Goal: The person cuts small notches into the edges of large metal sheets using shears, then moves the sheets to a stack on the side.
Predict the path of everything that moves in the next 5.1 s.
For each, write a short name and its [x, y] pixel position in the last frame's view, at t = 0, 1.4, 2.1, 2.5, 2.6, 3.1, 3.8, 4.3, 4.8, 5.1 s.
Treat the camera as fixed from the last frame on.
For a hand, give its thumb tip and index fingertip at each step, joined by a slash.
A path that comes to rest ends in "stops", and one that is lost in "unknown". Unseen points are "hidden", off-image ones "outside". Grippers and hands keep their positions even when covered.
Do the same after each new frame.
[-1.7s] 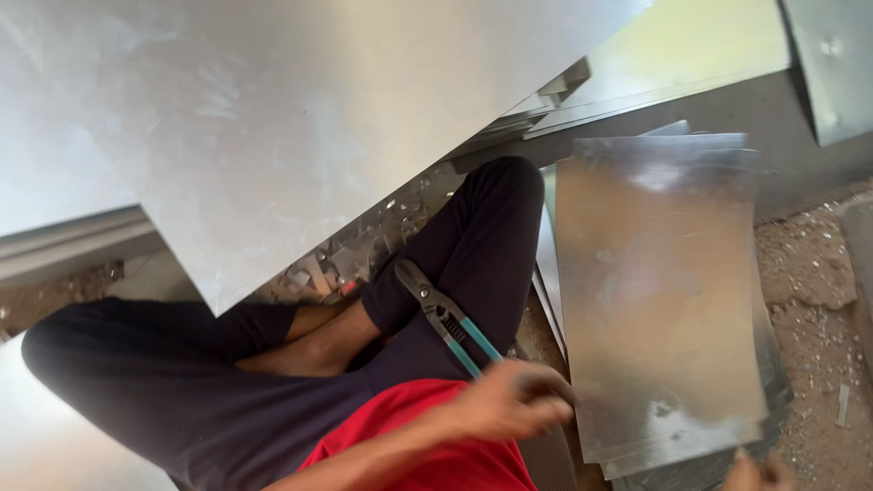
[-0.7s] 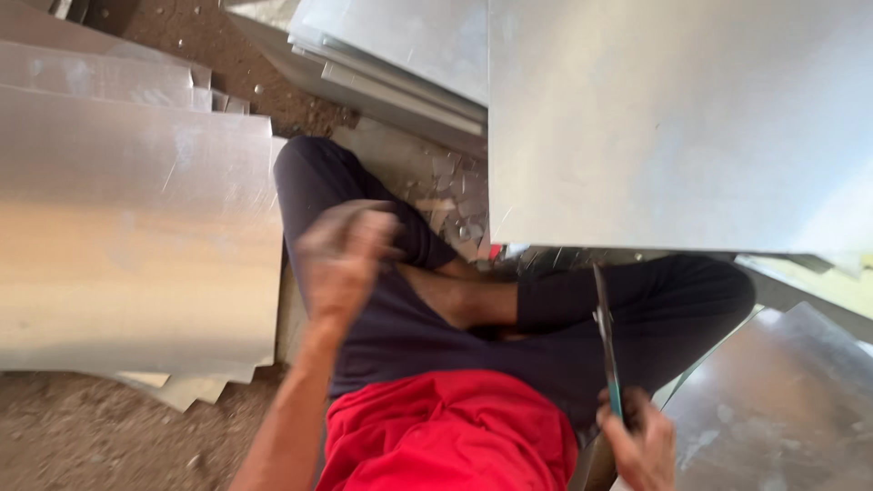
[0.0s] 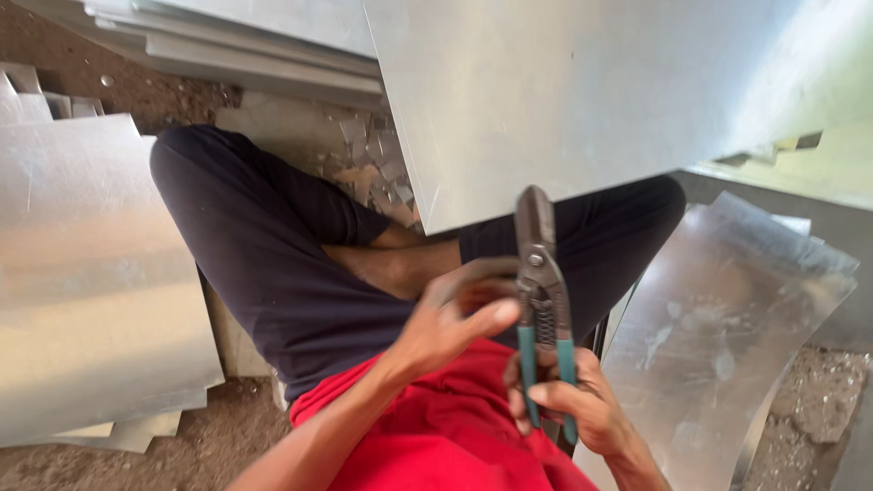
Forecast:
teal-handled metal shears: [543, 300] [524, 337] [518, 344] [482, 331] [442, 326] [245, 359] [242, 333] [309, 363] [343, 340] [343, 340]
shiny bluish metal sheet: hidden hidden hidden hidden outside outside outside hidden hidden [783, 147]
left hand: [504, 284]/[515, 262] [554, 272]/[551, 296] [525, 272]/[529, 292] [422, 326]/[427, 324] [305, 344]/[323, 335] outside outside unknown
right hand: [538, 392]/[517, 381] [554, 376]/[528, 398] [544, 362]/[533, 389] [480, 383]/[487, 340] [443, 389]/[435, 341] [253, 436]/[245, 382] [215, 421]/[197, 371] [305, 427]/[287, 388] outside/[5, 376] outside

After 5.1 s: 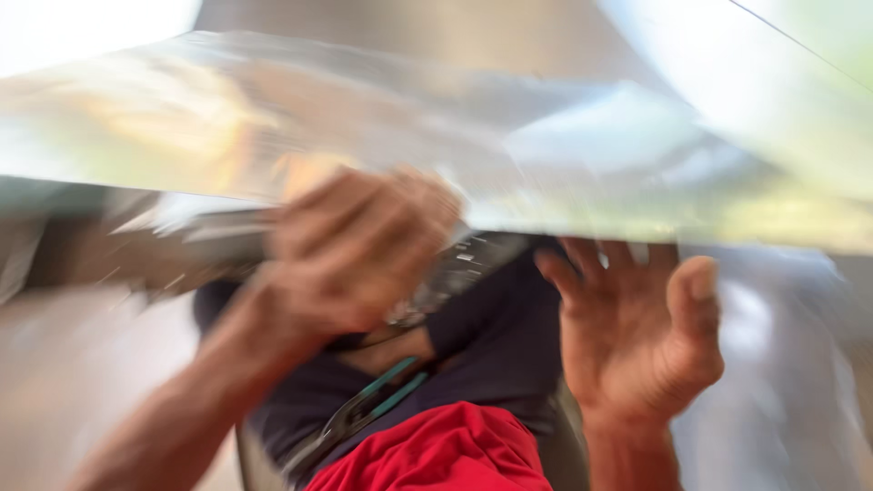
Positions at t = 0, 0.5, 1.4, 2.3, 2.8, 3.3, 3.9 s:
large scribed metal sheet: [450, 27] [450, 27] [405, 73] [368, 109] stops
shiny bluish metal sheet: [409, 143] [739, 336] [485, 286] [485, 286] [485, 286] [485, 286] hidden
notched silver metal sheet: outside outside outside outside outside [405, 218] [683, 382]
left hand: [435, 194]/[446, 198] [666, 390]/[701, 398] [72, 329]/[95, 306] outside [151, 235]/[177, 237] [551, 446]/[537, 427] [646, 471]/[630, 475]
right hand: [685, 263]/[636, 190] [704, 447]/[700, 441] [335, 226]/[355, 167] [281, 256]/[287, 224] [243, 153]/[237, 183] [627, 361]/[616, 359] outside

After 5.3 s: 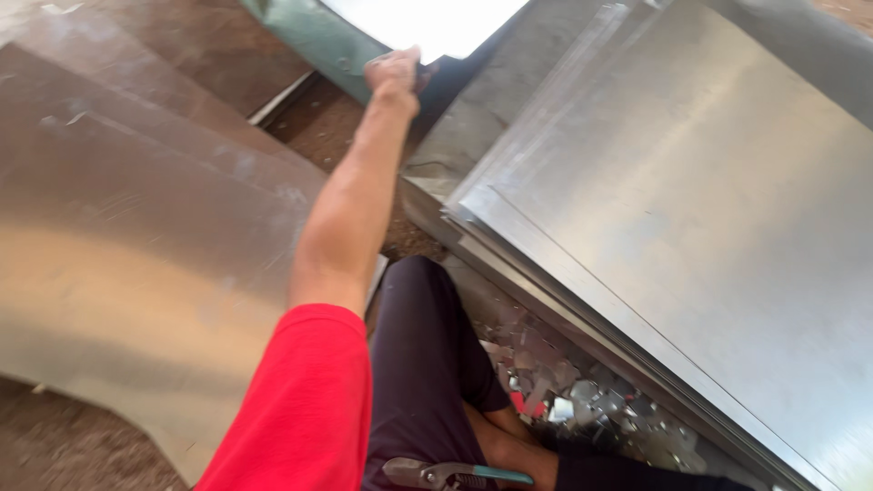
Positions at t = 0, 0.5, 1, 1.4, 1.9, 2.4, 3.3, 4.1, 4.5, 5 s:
teal-handled metal shears: [454, 476] [454, 476] [454, 476] [476, 446] [547, 468] outside outside outside outside outside
large scribed metal sheet: [709, 225] [709, 225] [709, 225] [709, 225] [709, 225] [732, 265] [780, 325] [798, 370] [786, 399] [782, 409]
notched silver metal sheet: [423, 20] [353, 143] [244, 286] [471, 274] stops
left hand: [418, 38]/[414, 48] [259, 265]/[265, 261] [259, 459]/[260, 457] [303, 381]/[297, 372] [539, 222]/[539, 205] [605, 280]/[580, 260] [647, 344]/[648, 344] [650, 383]/[650, 383] [659, 390]/[659, 388] [664, 380]/[657, 385]

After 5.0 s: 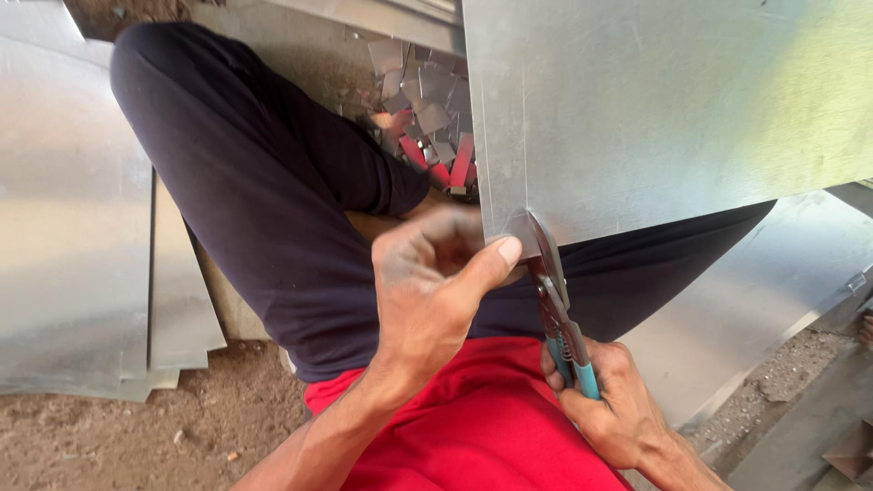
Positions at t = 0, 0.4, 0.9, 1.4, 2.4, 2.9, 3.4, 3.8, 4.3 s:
teal-handled metal shears: [557, 307] [562, 327] [616, 320] [611, 302] [604, 307] [527, 275] [532, 277] [545, 290] [616, 296]
large scribed metal sheet: [668, 102] [681, 110] [538, 108] [539, 124] [581, 98] [700, 105] [676, 104] [704, 131] [555, 113]
left hand: [506, 227]/[502, 229] [505, 140]/[491, 207] [650, 228]/[644, 224] [648, 240]/[644, 230] [317, 172]/[334, 172] [497, 205]/[501, 195] [501, 172]/[489, 190] [512, 111]/[495, 170] [661, 223]/[655, 216]
right hand: [568, 393]/[557, 377] [599, 402]/[571, 380] [598, 388]/[574, 317] [586, 369]/[569, 345] [584, 377]/[569, 364] [533, 382]/[492, 309] [537, 360]/[528, 347] [568, 366]/[553, 347] [590, 380]/[572, 312]

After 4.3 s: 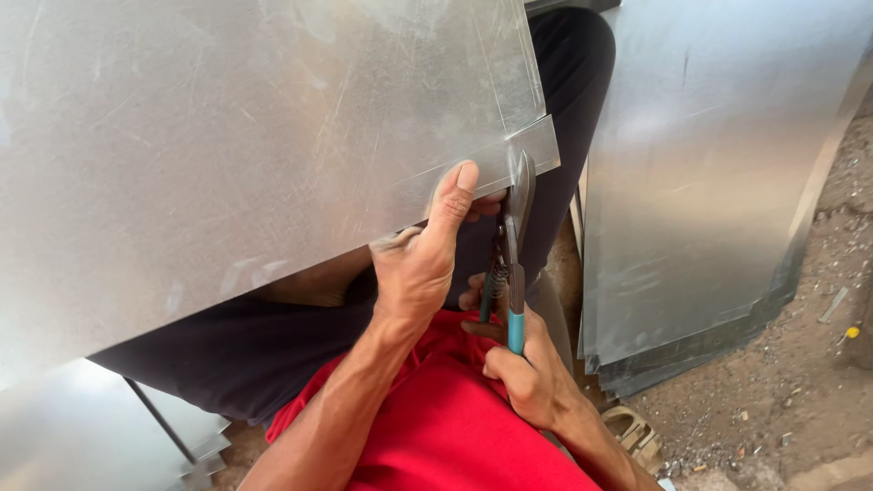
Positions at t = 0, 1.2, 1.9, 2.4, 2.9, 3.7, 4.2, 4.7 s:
teal-handled metal shears: [511, 252] [599, 218] [589, 206] [602, 192] [583, 202] [461, 270] [374, 299] [394, 287]
large scribed metal sheet: [259, 136] [208, 97] [200, 98] [147, 116] [171, 79] [288, 59] [240, 122] [255, 120]
left hand: [468, 178]/[476, 166] [247, 209]/[276, 215] [27, 307]/[29, 286] [517, 225]/[491, 175] [486, 187]/[452, 158] [256, 233]/[270, 202] [219, 295]/[227, 272] [172, 209]/[208, 244]
right hand: [499, 355]/[475, 285] [590, 288]/[585, 283] [602, 269]/[603, 257] [649, 265]/[654, 231] [598, 277]/[603, 255] [504, 358]/[481, 317] [404, 411]/[374, 342] [427, 367]/[418, 359]

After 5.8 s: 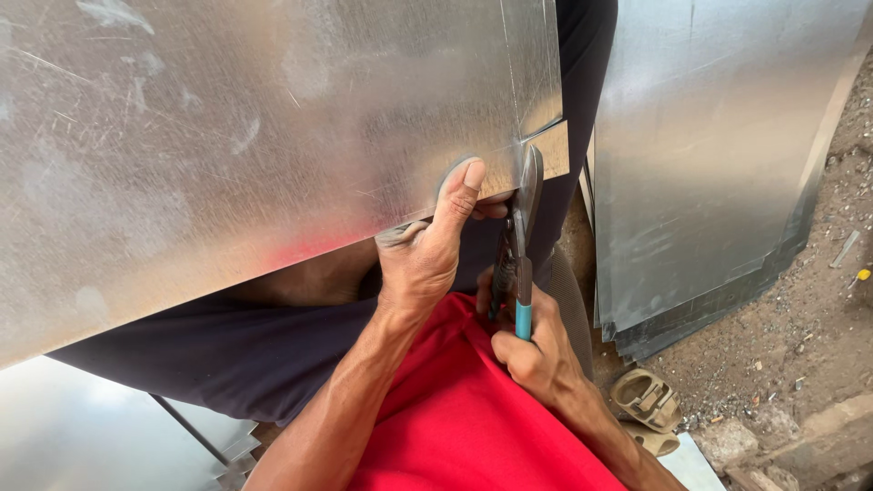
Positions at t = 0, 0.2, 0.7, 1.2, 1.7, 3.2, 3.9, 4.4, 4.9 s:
teal-handled metal shears: [520, 245] [523, 237] [575, 246] [476, 266] [413, 263] [544, 223] [562, 240] [505, 278] [505, 278]
large scribed metal sheet: [273, 130] [279, 128] [234, 137] [436, 54] [394, 88] [312, 110] [246, 101] [174, 59] [480, 43]
left hand: [475, 180]/[480, 163] [478, 180]/[481, 159] [497, 205]/[491, 172] [259, 218]/[281, 214] [289, 226]/[302, 213] [507, 148]/[510, 137] [538, 136]/[541, 162] [282, 213]/[285, 188] [397, 194]/[393, 220]
right hand: [505, 338]/[485, 295] [512, 314]/[504, 286] [566, 310]/[563, 301] [502, 351]/[471, 316] [441, 371]/[407, 302] [535, 326]/[511, 257] [574, 293]/[579, 270] [545, 203]/[515, 189] [679, 280]/[672, 282]

